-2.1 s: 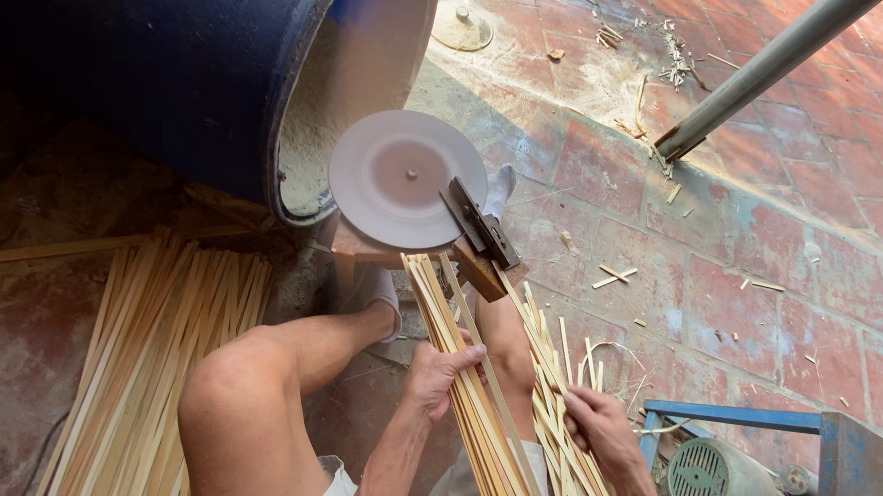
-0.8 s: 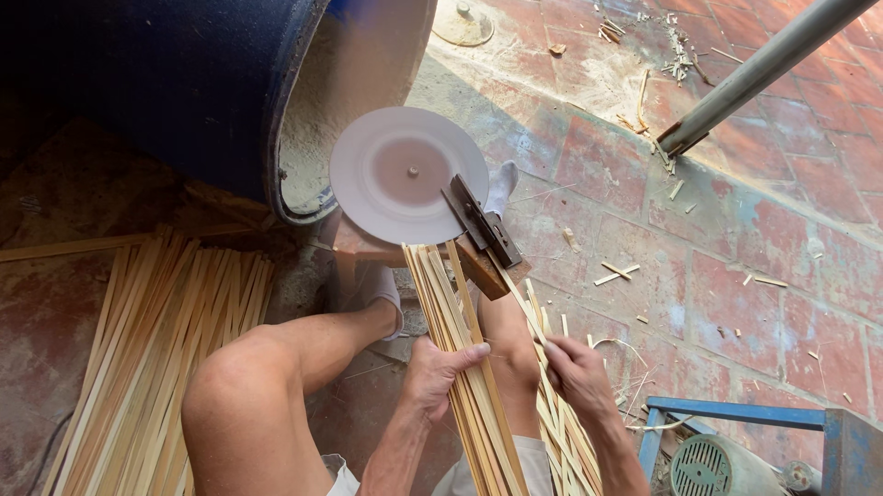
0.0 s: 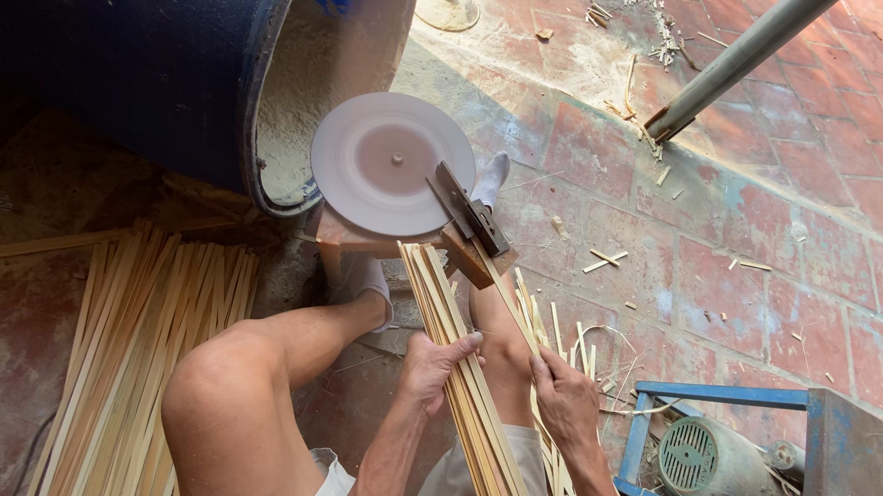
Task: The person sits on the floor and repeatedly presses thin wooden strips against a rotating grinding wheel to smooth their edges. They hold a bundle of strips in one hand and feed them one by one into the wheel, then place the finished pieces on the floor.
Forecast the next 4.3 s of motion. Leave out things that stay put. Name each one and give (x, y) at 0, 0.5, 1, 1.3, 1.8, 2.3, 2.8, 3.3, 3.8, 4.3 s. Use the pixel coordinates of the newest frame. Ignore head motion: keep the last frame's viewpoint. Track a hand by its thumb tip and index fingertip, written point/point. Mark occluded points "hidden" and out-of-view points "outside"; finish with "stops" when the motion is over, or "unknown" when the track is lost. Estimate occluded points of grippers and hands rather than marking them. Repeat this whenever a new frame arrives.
thin wooden strip: (524, 331) (496, 276) hidden hidden hidden hidden hidden hidden hidden hidden
thin wooden strip: hidden hidden (488, 360) (522, 334) (494, 275) hidden hidden hidden hidden hidden
thin wooden strip: hidden hidden hidden hidden hidden hidden (515, 312) (500, 286) hidden hidden
thin wooden strip: hidden hidden hidden hidden hidden hidden hidden (478, 357) (484, 360) (512, 310)
right hand: (534, 356)/(536, 343) (506, 294)/(503, 285) (518, 408)/(513, 400) (541, 365)/(537, 352) (500, 285)/(494, 299) (524, 410)/(522, 395) (528, 332)/(520, 325) (517, 306)/(505, 307) (511, 412)/(505, 406) (516, 326)/(522, 312)

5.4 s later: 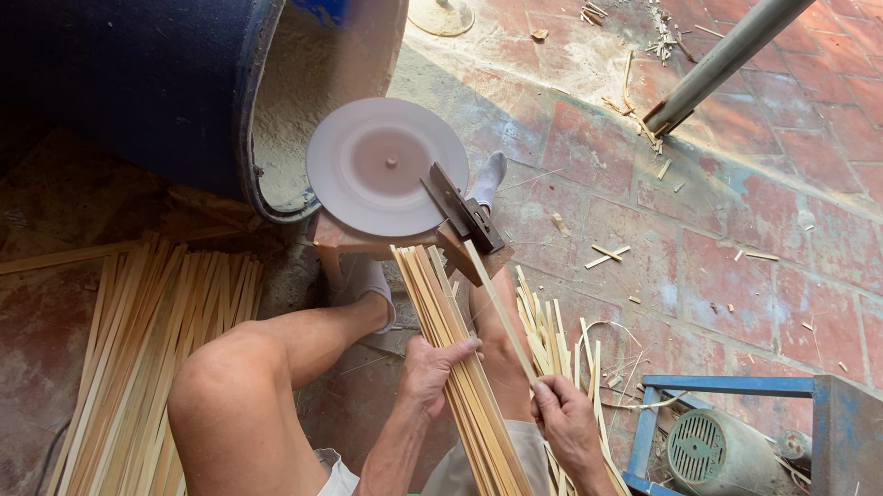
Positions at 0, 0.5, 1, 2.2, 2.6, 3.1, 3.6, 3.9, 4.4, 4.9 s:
thin wooden strip: (519, 349) (494, 274) (598, 397) hidden hidden hidden hidden hidden hidden hidden
thin wooden strip: hidden hidden (488, 363) (528, 321) hidden hidden hidden hidden hidden hidden
thin wooden strip: hidden hidden hidden (475, 351) (501, 346) (507, 291) (513, 298) hidden hidden hidden
thin wooden strip: hidden hidden hidden hidden hidden hidden (472, 349) (486, 355) (515, 310) (489, 273)
left hand: (474, 342)/(470, 337) (475, 340)/(469, 335) (477, 340)/(470, 333) (470, 341)/(461, 329) (473, 343)/(465, 330) (475, 345)/(471, 336) (471, 337)/(464, 330) (481, 342)/(474, 335) (459, 334)/(458, 318) (470, 340)/(463, 333)
right hand: (532, 387)/(524, 390) (499, 276)/(492, 285) (578, 389)/(578, 380) (550, 343)/(537, 341) (522, 391)/(515, 382) (513, 307)/(517, 294) (525, 320)/(526, 312) (526, 405)/(531, 381) (520, 326)/(524, 315) (494, 287)/(497, 292)

